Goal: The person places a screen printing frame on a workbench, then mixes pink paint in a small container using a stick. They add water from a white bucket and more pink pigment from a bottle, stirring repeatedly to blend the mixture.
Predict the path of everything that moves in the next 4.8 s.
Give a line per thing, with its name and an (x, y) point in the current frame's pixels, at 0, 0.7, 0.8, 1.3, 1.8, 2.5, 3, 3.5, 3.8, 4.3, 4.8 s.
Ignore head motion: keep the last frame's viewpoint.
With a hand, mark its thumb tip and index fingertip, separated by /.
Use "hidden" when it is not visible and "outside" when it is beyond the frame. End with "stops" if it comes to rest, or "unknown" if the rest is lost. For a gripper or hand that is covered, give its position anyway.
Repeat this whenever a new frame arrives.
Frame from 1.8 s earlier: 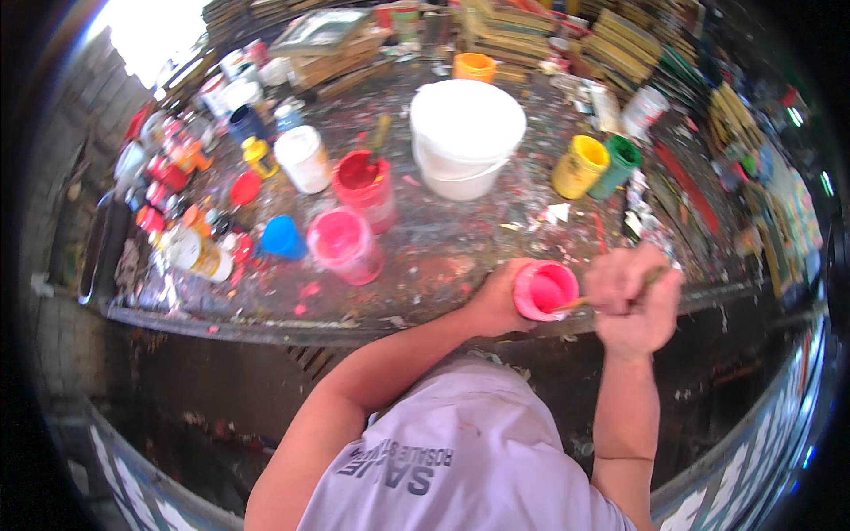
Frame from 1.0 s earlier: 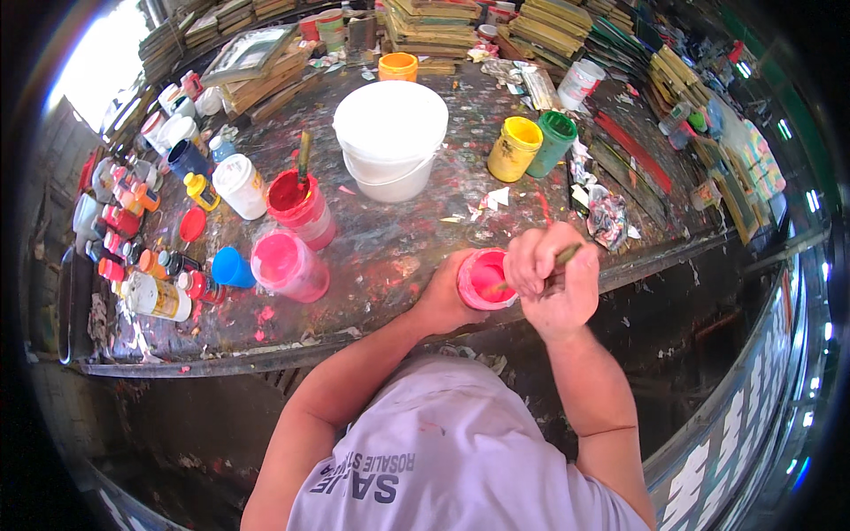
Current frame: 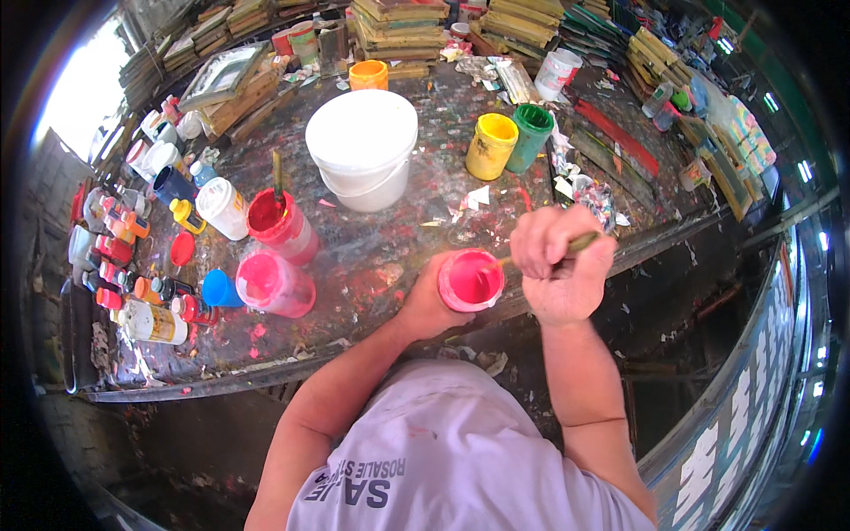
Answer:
small pink paint container: (470, 281) (466, 282) (465, 282) (462, 282) (471, 281) (469, 281) (470, 281) (484, 240) (491, 241) stops
paint-stained stirring stick: (534, 255) (509, 265) (513, 277) (518, 276) (500, 261) (586, 259) (531, 259) (540, 229) (555, 231) stops
white plastic bucket: (364, 170) (364, 170) (364, 170) (364, 170) (364, 170) (364, 170) (364, 170) (364, 170) (364, 170) (369, 168) (392, 224)
round white bucket lid: (361, 130) (361, 130) (361, 130) (361, 130) (361, 130) (361, 130) (361, 130) (361, 130) (361, 130) (362, 130) (393, 180)
left hand: (474, 316)/(464, 256) (474, 317)/(464, 256) (474, 318)/(464, 256) (474, 318)/(463, 257) (475, 318)/(463, 258) (476, 317)/(464, 256) (480, 312)/(473, 260) (500, 274)/(487, 228) (410, 227)/(390, 212) (345, 175)/(345, 169) (353, 235)/(349, 202)
right hand: (594, 249)/(528, 267) (588, 252)/(529, 271) (570, 256)/(515, 281) (570, 262)/(521, 292) (548, 210)/(520, 233) (739, 240)/(705, 240) (607, 262)/(539, 270) (614, 227)/(570, 221) (645, 255)/(619, 209) (499, 341)/(498, 337) (407, 249)/(403, 223)

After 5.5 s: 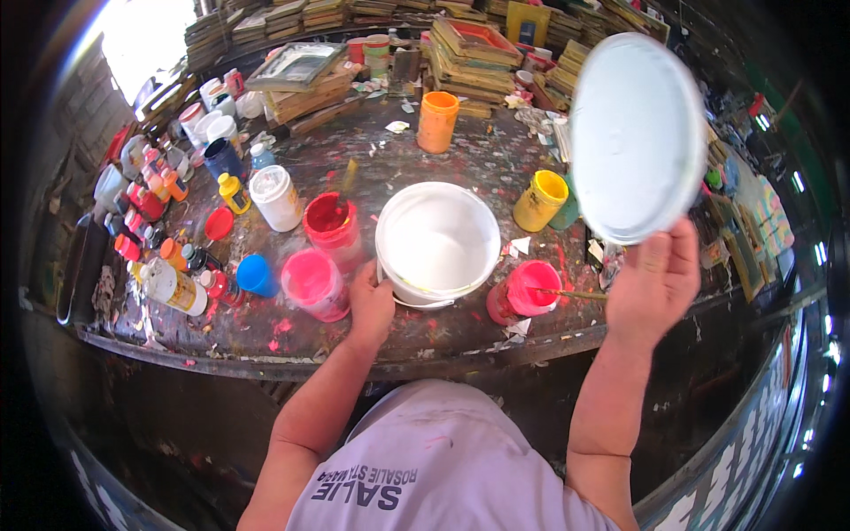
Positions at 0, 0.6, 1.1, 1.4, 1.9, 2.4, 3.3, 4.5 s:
white plastic bucket: (437, 250) (434, 263) (422, 246) (422, 224) (415, 166) stops
round white bucket lid: (636, 138) (462, 238) (427, 215) (418, 193) (418, 137) (415, 136) (415, 136) hidden
left hand: (389, 275)/(391, 256) (403, 304)/(411, 288) (421, 275)/(412, 247) (423, 253)/(411, 229) (412, 190)/(390, 188) (427, 263)/(425, 257) (165, 445)/(158, 442) unknown
right hand: (645, 225)/(646, 207) (441, 299)/(446, 285) (449, 271)/(445, 259) (451, 250)/(438, 227) (517, 371)/(514, 362) (532, 368)/(531, 362) (187, 439)/(178, 442) (47, 341)/(44, 343)

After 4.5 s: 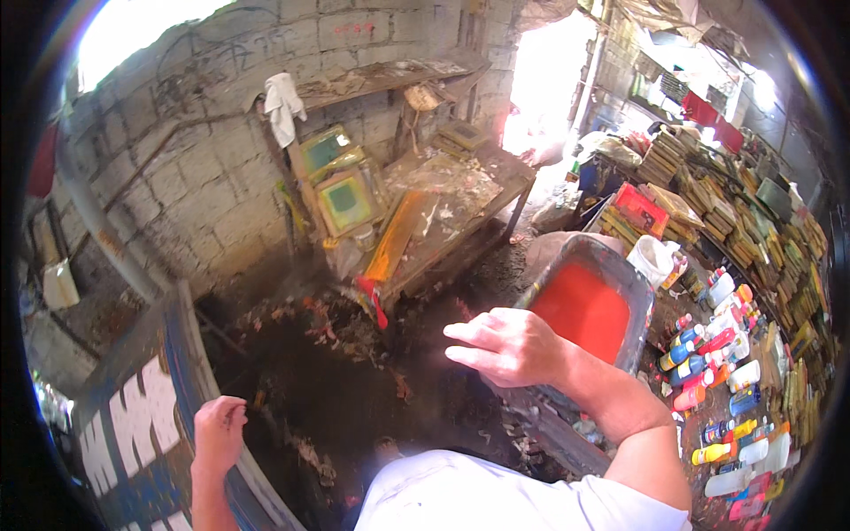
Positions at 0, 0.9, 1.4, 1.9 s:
left hand: (245, 411)/(241, 412) (452, 248)/(448, 247) (503, 189)/(503, 188) (511, 174)/(509, 174)
right hand: (479, 362)/(458, 352) (572, 228)/(567, 212) (543, 172)/(541, 167) (547, 173)/(549, 174)

